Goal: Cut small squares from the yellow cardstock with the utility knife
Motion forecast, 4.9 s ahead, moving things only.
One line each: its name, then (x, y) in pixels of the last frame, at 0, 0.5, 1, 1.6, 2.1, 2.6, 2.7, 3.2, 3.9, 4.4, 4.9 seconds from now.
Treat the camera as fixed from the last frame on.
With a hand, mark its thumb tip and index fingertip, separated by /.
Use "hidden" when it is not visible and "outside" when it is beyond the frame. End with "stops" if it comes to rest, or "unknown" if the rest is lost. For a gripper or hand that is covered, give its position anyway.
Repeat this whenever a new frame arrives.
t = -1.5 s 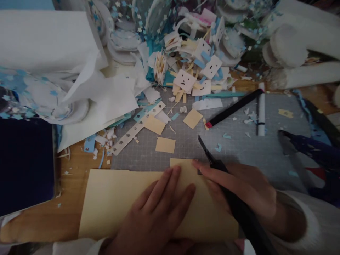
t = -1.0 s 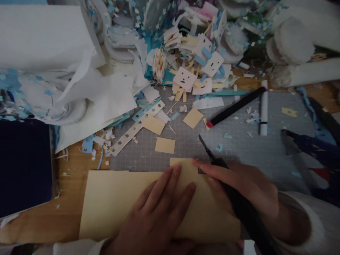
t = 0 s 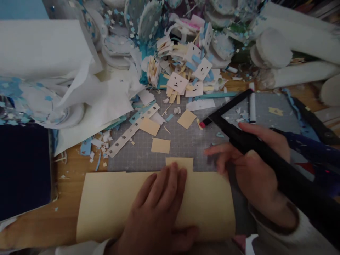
black utility knife: (268, 163) (253, 220) (217, 205) (209, 203) (203, 205) (201, 207) (202, 208) (207, 235) (205, 251) (207, 250) (214, 233)
large yellow cardstock sheet: (156, 205) (151, 206) (149, 208) (153, 210) stops
left hand: (198, 224)/(184, 173) (200, 223)/(189, 173) (197, 218)/(188, 175) (185, 200)/(188, 174) (184, 198)/(188, 174) (185, 199)/(187, 176) (186, 201)/(187, 176) (193, 226)/(189, 179) (193, 227)/(188, 180) (194, 230)/(189, 180) (197, 224)/(183, 174)
right hand: (242, 151)/(242, 129) (221, 190)/(233, 183) (194, 189)/(196, 183) (190, 184)/(189, 191) (191, 183)/(188, 193) (195, 189)/(189, 193) (195, 190)/(188, 194) (191, 194)/(187, 193) (185, 197)/(185, 200) (190, 202)/(186, 198) (196, 205)/(197, 197)

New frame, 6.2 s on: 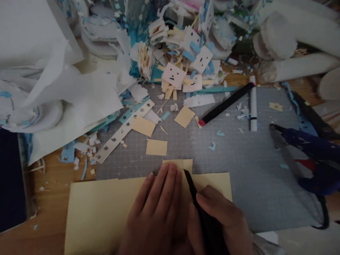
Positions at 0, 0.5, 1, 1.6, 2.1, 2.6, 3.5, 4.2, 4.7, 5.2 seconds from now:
black utility knife: (208, 221) (207, 225) (235, 240) (316, 248) outside outside (266, 178) (219, 207) (209, 192) (202, 183)
small yellow cardstock square: hidden hidden hidden (172, 169) (172, 169) (172, 169) (172, 169) (175, 185) (173, 173) (171, 170)
left hand: (178, 209)/(180, 175) (178, 210)/(179, 175) (194, 223)/(181, 177) (177, 232)/(183, 203) (178, 234)/(184, 204) (199, 230)/(192, 188) (202, 235)/(188, 188) (202, 235)/(187, 195) (202, 234)/(189, 191) (201, 234)/(189, 190)
right hand: (187, 207)/(196, 224) (193, 210)/(190, 207) (201, 220)/(207, 204) (247, 192)/(209, 173) (246, 210)/(211, 177) (263, 216)/(218, 173) (208, 151)/(214, 129) (188, 188)/(186, 191) (184, 167)/(183, 161) (183, 165)/(179, 157)

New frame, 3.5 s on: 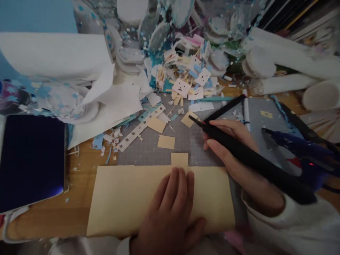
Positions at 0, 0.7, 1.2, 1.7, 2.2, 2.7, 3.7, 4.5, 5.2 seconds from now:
black utility knife: (250, 157) (216, 182) (209, 173) (203, 168) (237, 162) (220, 184) (236, 173) stops
small yellow cardstock square: (180, 159) (182, 171) (180, 162) (179, 159) stops
left hand: (204, 217)/(192, 177) (204, 218)/(191, 184) (204, 216)/(193, 179) stops
right hand: (208, 141)/(212, 124) (192, 172)/(191, 170) (189, 157)/(188, 150) (188, 155)/(185, 147) (204, 148)/(205, 122) (188, 163)/(182, 159) (194, 172)/(198, 165) (195, 168)/(199, 167) (196, 167)/(202, 170)

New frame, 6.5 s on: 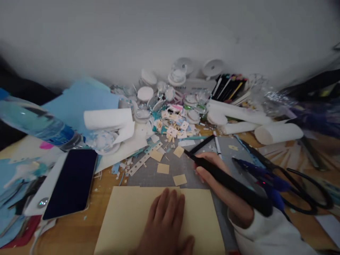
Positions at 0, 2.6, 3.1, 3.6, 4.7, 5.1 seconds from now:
black utility knife: (228, 182) (202, 192) (215, 187) (231, 180) (221, 175) (223, 177)
large yellow cardstock sheet: (160, 223) (160, 223) (160, 223) (160, 223) (148, 232) (149, 232)
narrow yellow cardstock piece: (176, 191) (161, 171) (161, 171) (161, 171) (179, 209) (182, 202)
right hand: (198, 166)/(197, 158) (185, 174)/(181, 172) (200, 165)/(202, 156) (225, 173)/(226, 169) (226, 186)/(218, 177) (182, 202)/(176, 199)

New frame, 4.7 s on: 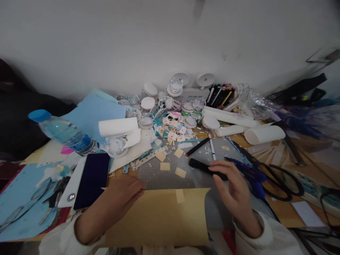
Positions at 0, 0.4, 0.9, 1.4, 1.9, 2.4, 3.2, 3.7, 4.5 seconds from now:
large yellow cardstock sheet: (157, 216) (157, 216) (158, 219) (161, 219) (162, 208) (163, 208) (163, 208) (163, 208) (166, 222)
narrow yellow cardstock piece: (180, 196) (182, 191) (187, 187) hidden hidden hidden hidden hidden (212, 164)
left hand: (141, 190)/(144, 194) (143, 188)/(146, 191) (147, 191)/(149, 195) (149, 188)/(151, 191) (176, 208)/(182, 186) (175, 209)/(182, 183) (176, 208)/(181, 184) (174, 205)/(178, 183) (162, 202)/(170, 205)
right hand: (215, 178)/(209, 172) (182, 190)/(177, 188) (186, 188)/(190, 194) (183, 189)/(187, 192) (180, 172)/(178, 176) (180, 173)/(179, 177) (180, 171)/(180, 177) (191, 164)/(187, 164) (231, 171)/(222, 168)

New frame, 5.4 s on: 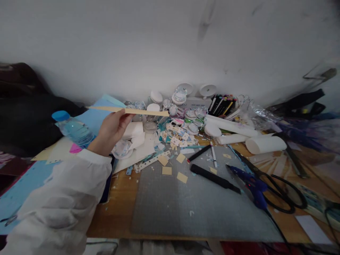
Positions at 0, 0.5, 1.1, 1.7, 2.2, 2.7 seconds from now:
large yellow cardstock sheet: (130, 111) (136, 120) (139, 124) stops
small yellow cardstock square: (182, 178) (182, 178) (182, 178) (182, 176) (170, 176) (170, 174)
left hand: (123, 108)/(124, 107) (134, 124)/(139, 128) (167, 172)/(171, 162) (165, 168)/(168, 168) (142, 155)/(146, 148) (129, 140)/(128, 141)

